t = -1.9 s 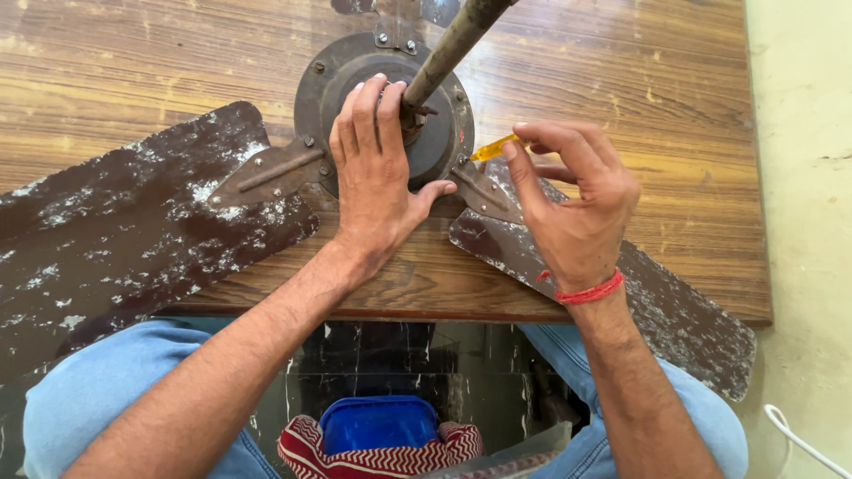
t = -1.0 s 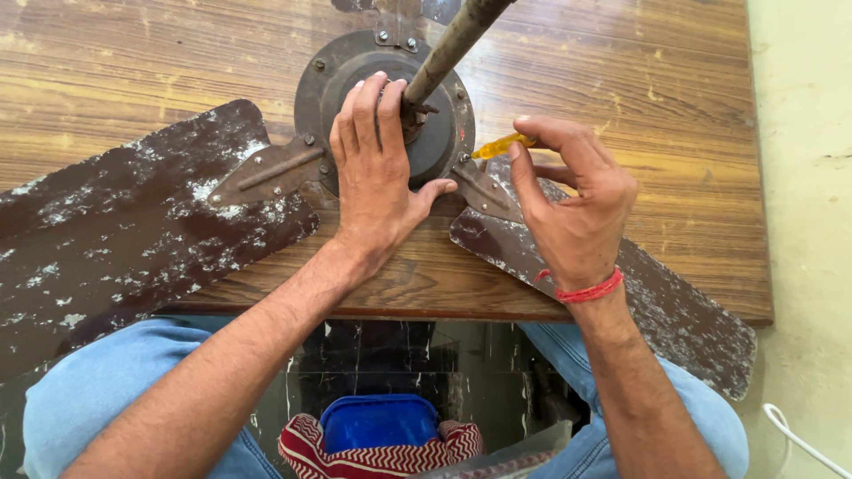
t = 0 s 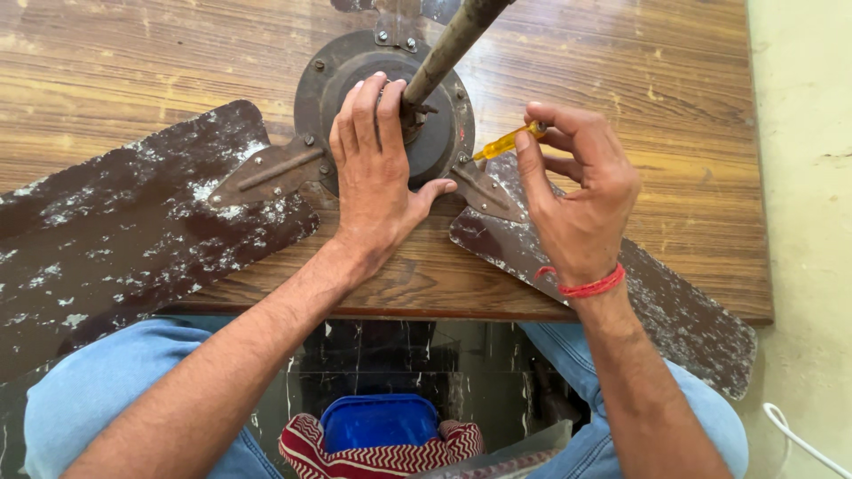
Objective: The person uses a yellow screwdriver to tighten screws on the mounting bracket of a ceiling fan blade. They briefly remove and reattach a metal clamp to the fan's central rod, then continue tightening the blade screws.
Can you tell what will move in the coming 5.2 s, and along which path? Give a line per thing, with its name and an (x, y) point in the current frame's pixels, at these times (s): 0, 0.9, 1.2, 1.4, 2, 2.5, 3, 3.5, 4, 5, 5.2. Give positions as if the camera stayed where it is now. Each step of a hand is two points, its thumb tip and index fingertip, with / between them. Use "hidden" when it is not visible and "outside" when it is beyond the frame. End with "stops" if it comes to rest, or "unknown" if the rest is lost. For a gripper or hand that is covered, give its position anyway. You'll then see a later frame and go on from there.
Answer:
yellow screwdriver: (505, 144) (498, 147) (496, 147) (497, 147) (498, 143) (497, 144) (499, 142) (512, 135) (542, 143) (498, 129) (500, 129)
right hand: (521, 135)/(531, 109) (512, 132)/(524, 124) (510, 133)/(522, 125) (509, 133)/(522, 125) (507, 141)/(517, 114) (506, 144)/(516, 119) (515, 145)/(512, 120) (537, 129)/(535, 100) (532, 136)/(512, 135) (482, 160)/(477, 142) (482, 158)/(476, 141)

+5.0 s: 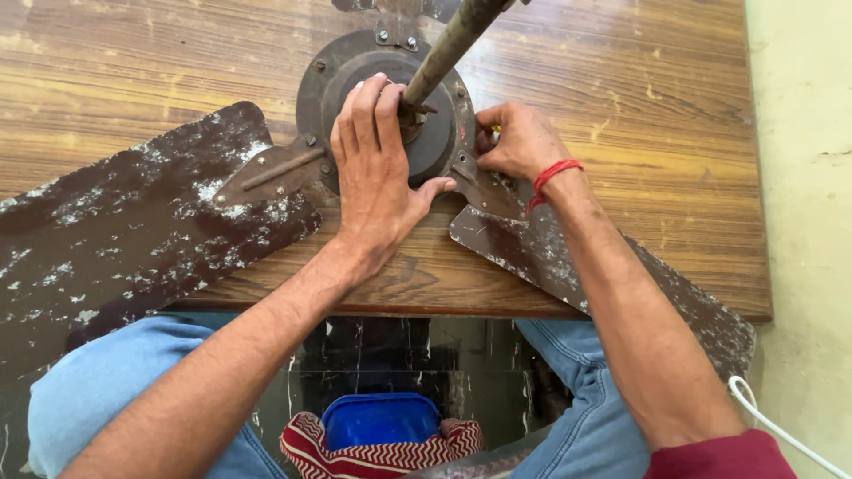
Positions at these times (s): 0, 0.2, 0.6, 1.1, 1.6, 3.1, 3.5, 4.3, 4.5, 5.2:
yellow screwdriver: (495, 129) (497, 129) (502, 129) (527, 129) (431, 263) (486, 165) (479, 161) (467, 169) stops
small metal screw: hidden hidden hidden (490, 133) hidden (403, 265) stops
left hand: (454, 184)/(396, 84) (455, 184)/(396, 85) (455, 185)/(397, 85) (451, 172)/(397, 84) (447, 164)/(396, 84) (445, 177)/(398, 82) stops
right hand: (480, 160)/(475, 143) (480, 158)/(474, 141) (481, 144)/(478, 132) (495, 134)/(496, 130) (417, 272)/(410, 258) (492, 146)/(489, 128) (486, 149)/(490, 131) (469, 161)/(476, 142) (471, 165)/(471, 147) (485, 164)/(485, 125)

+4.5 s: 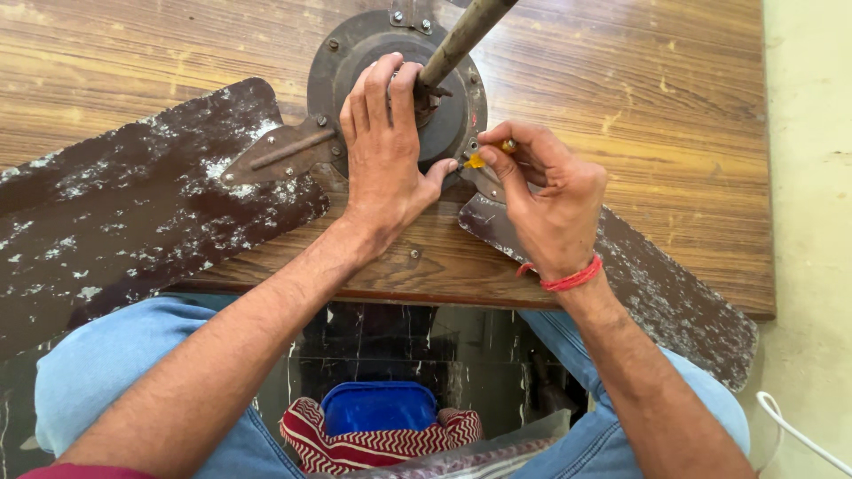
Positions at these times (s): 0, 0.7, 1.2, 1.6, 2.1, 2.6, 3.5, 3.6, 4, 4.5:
right hand: (488, 151)/(489, 132) (502, 150)/(505, 110) (511, 155)/(520, 130) (519, 153)/(523, 129) (517, 154)/(519, 133) (518, 154)/(519, 134) (512, 153)/(514, 135) stops

